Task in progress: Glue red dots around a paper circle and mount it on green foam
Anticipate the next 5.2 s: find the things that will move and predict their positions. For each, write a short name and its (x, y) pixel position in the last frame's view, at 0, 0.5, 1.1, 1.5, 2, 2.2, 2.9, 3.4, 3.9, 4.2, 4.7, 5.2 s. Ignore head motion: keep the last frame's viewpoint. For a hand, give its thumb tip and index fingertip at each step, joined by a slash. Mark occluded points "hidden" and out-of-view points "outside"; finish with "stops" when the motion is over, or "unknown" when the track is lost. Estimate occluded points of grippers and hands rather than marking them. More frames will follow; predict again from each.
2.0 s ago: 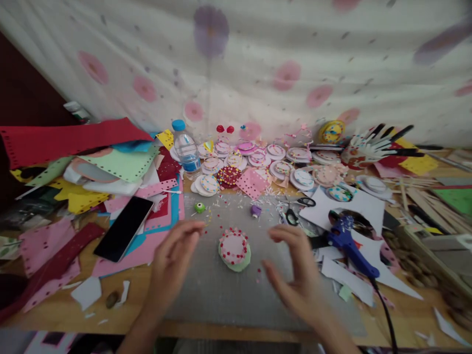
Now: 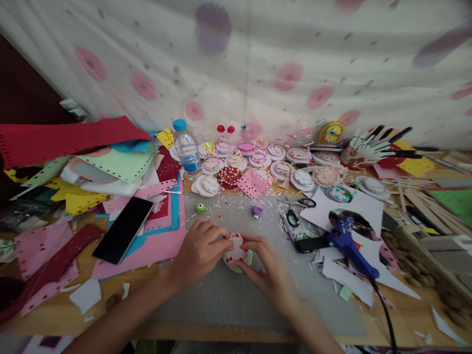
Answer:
left hand: (230, 243)/(234, 246) (223, 250)/(233, 233) (252, 268)/(240, 229) (247, 268)/(246, 238) (250, 265)/(247, 241) (248, 263)/(248, 242) (245, 265)/(247, 247) (244, 264)/(247, 246) (244, 263)/(244, 243) (242, 262)/(244, 242) (243, 260)/(240, 238) (234, 271)/(227, 227)
right hand: (239, 261)/(241, 250) (244, 259)/(246, 246) (265, 249)/(260, 247) (246, 253)/(244, 251) (244, 256)/(239, 256) (243, 256)/(238, 259) (241, 261)/(238, 261) (242, 259)/(242, 262) (240, 258)/(237, 260) (244, 254)/(236, 257) (244, 252)/(239, 247) (265, 254)/(256, 248)

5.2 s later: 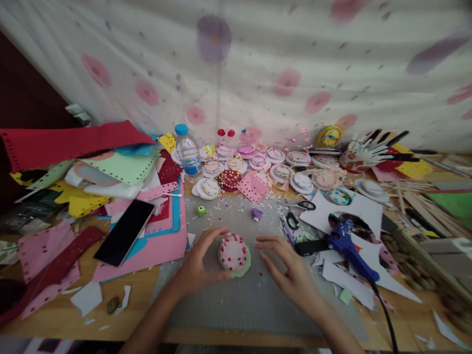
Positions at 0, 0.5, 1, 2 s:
left hand: (235, 273)/(228, 229) (231, 233)/(228, 238) (235, 237)/(233, 241) (228, 235)/(227, 242)
right hand: (265, 256)/(256, 250) (244, 250)/(244, 262) (247, 250)/(248, 261) (250, 251)/(250, 262)

